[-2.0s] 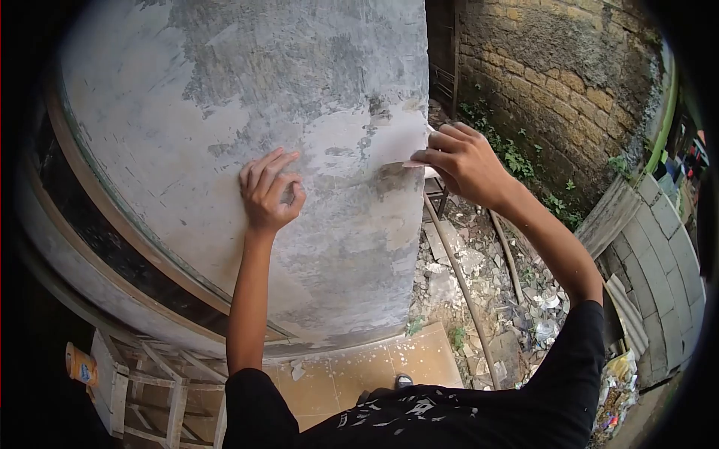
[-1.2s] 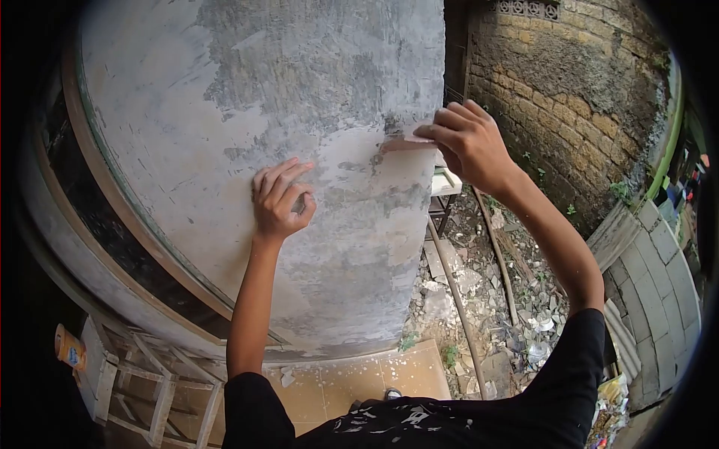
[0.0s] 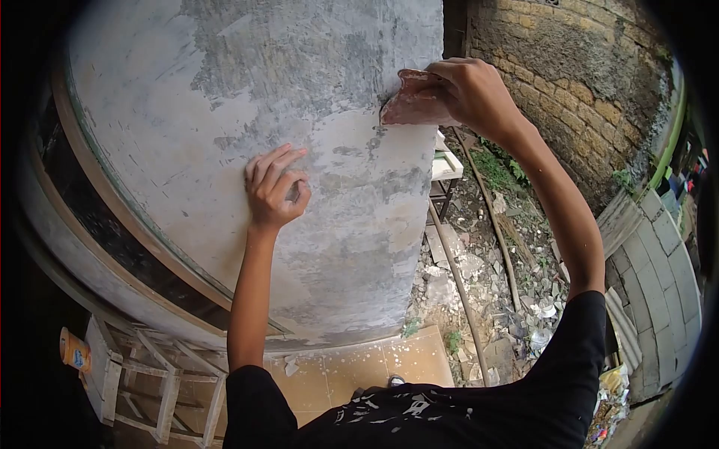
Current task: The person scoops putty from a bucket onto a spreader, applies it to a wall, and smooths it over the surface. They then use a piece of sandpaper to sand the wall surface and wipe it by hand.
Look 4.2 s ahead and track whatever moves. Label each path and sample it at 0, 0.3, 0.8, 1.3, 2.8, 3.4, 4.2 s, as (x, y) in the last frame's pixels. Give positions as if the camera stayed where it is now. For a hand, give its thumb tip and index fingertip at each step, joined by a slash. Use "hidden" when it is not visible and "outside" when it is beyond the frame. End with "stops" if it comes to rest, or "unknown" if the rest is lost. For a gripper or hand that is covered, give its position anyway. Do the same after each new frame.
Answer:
red plastic putty spreader: (418, 101) (412, 88) (419, 138) (425, 150) (399, 233) (327, 372) outside
left hand: (297, 178)/(300, 182) (297, 178)/(299, 183) (298, 178)/(300, 183) (298, 178)/(300, 183) (282, 200)/(285, 197) (297, 375)/(308, 375) outside
right hand: (430, 91)/(429, 80) (430, 85)/(430, 75) (432, 173)/(416, 145) (439, 170)/(425, 149) (418, 238)/(400, 224) (340, 378)/(337, 373) outside

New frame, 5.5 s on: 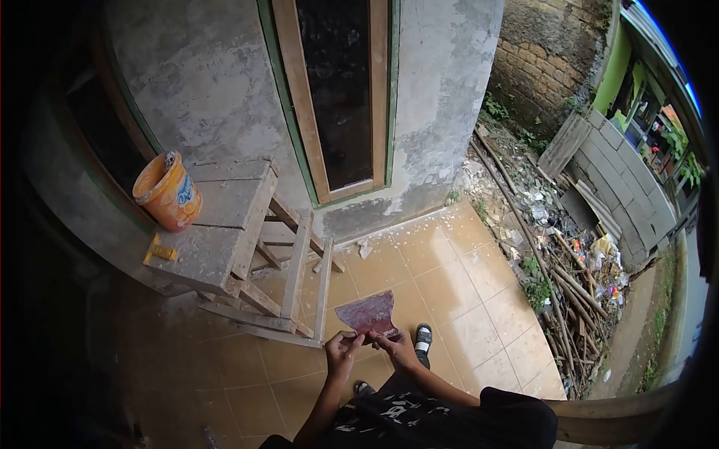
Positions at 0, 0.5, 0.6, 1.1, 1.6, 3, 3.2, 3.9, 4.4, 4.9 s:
red plastic putty spreader: (370, 315) (322, 297) (314, 286) (297, 236) (277, 221) (133, 181) (131, 195) (141, 199) (141, 203) (139, 207)
orange putty bucket: (169, 193) (169, 193) (169, 193) (169, 193) (169, 193) (168, 195) (159, 198) (152, 201) stops
left hand: (361, 337)/(358, 336) (319, 324)/(317, 320) (310, 316)/(310, 311) (217, 296)/(211, 295) (125, 247)/(127, 250) (153, 230)/(140, 179) (148, 233)/(130, 186) (146, 233)/(120, 195) stops
right hand: (373, 334)/(372, 337) (330, 315)/(328, 321) (323, 304)/(320, 310) (306, 250)/(303, 251) (279, 239)/(278, 239) (136, 188)/(136, 179) (134, 201)/(137, 199) (139, 201)/(149, 204) (143, 212)/(148, 212) (143, 211)/(149, 208)

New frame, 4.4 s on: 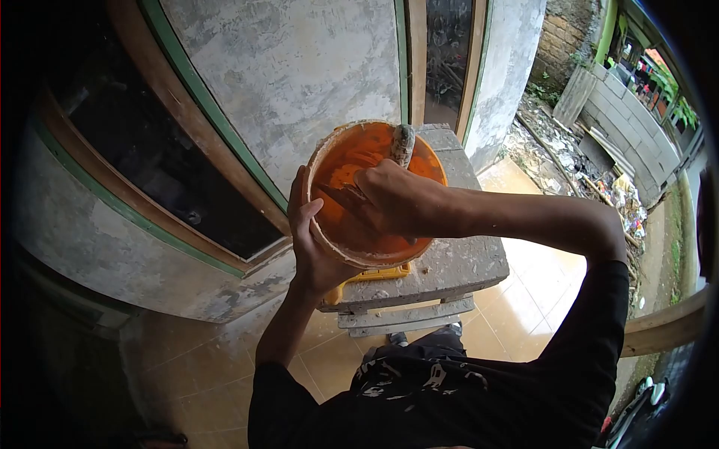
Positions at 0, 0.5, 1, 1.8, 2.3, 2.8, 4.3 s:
red plastic putty spreader: (348, 200) (356, 207) (405, 154) (482, 182) (538, 254) (581, 282) (560, 144)
orange putty bucket: (375, 195) (367, 194) (360, 184) (343, 183) stops
left hand: (386, 251)/(323, 199) (381, 248)/(313, 197) (378, 241)/(302, 178) (315, 278)/(270, 259) (527, 318)/(524, 302) (575, 293)/(568, 292) (559, 156)/(558, 159)
right hand: (366, 215)/(380, 213) (383, 212)/(389, 203) (444, 161)/(437, 150) (508, 197)/(499, 197) (550, 265)/(545, 266) (586, 292)/(593, 296) (567, 151)/(568, 158)

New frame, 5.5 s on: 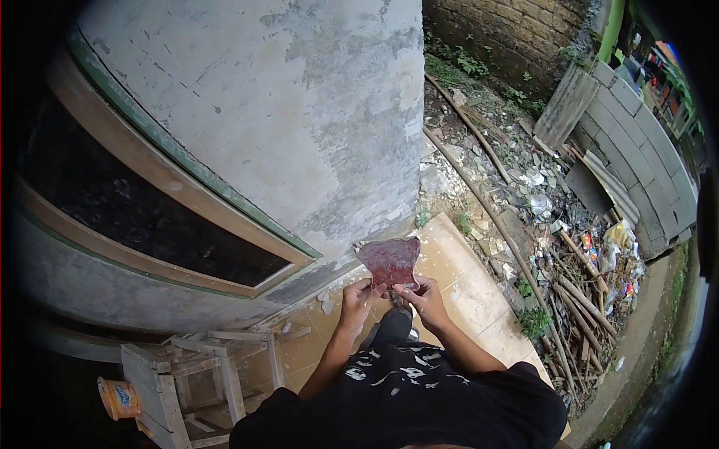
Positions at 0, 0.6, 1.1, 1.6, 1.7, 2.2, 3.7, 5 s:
red plastic putty spreader: (390, 262) (380, 199) (392, 167) (385, 130) (379, 119) (353, 52) outside outside
left hand: (384, 286)/(386, 283) (371, 211)/(377, 207) (366, 183)/(370, 176) (339, 191)/(343, 185) (338, 190)/(341, 184) (321, 173)/(322, 169) (277, 101)/(276, 90) unknown
right hand: (397, 285)/(396, 291) (385, 205)/(372, 216) (402, 166)/(388, 169) (396, 123)/(392, 120) (390, 112)/(387, 108) (365, 47)/(368, 43) outside outside

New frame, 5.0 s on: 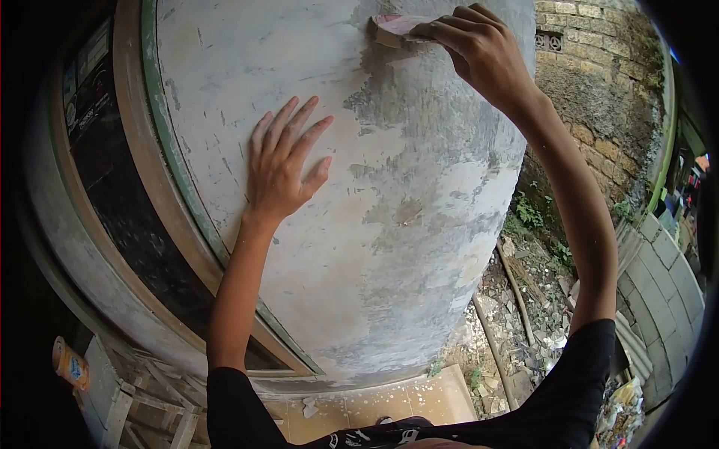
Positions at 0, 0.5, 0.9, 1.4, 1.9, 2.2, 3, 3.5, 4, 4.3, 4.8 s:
red plastic putty spreader: (400, 28) (415, 118) outside (440, 195) (446, 180) (460, 208) (428, 267) (482, 145) (506, 167) (505, 176) (509, 140)
right hand: (437, 40)/(421, 30) (444, 113)/(432, 107) outside (456, 212)/(443, 197) (452, 214)/(438, 191) (471, 225)/(457, 205) (439, 278)/(428, 267) (499, 161)/(486, 149) (516, 188)/(505, 169) (511, 205)/(501, 184) (520, 161)/(511, 141)

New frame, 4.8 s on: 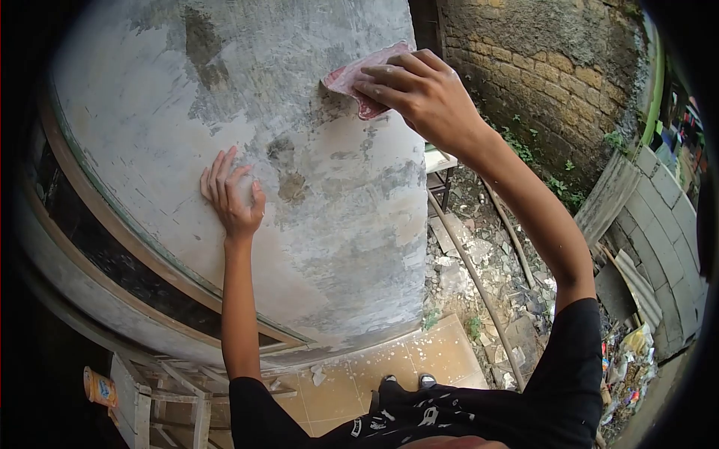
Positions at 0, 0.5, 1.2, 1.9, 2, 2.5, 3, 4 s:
red plastic putty spreader: (364, 81) (387, 162) (393, 173) (417, 177) (423, 157) (422, 129) (411, 139) (406, 49)
right hand: (388, 101)/(368, 81) (412, 164)/(393, 156) (415, 177)/(397, 167) (431, 189)/(411, 171) (439, 177)/(419, 156) (430, 157)/(411, 128) (428, 131)/(415, 125) (432, 66)/(411, 52)

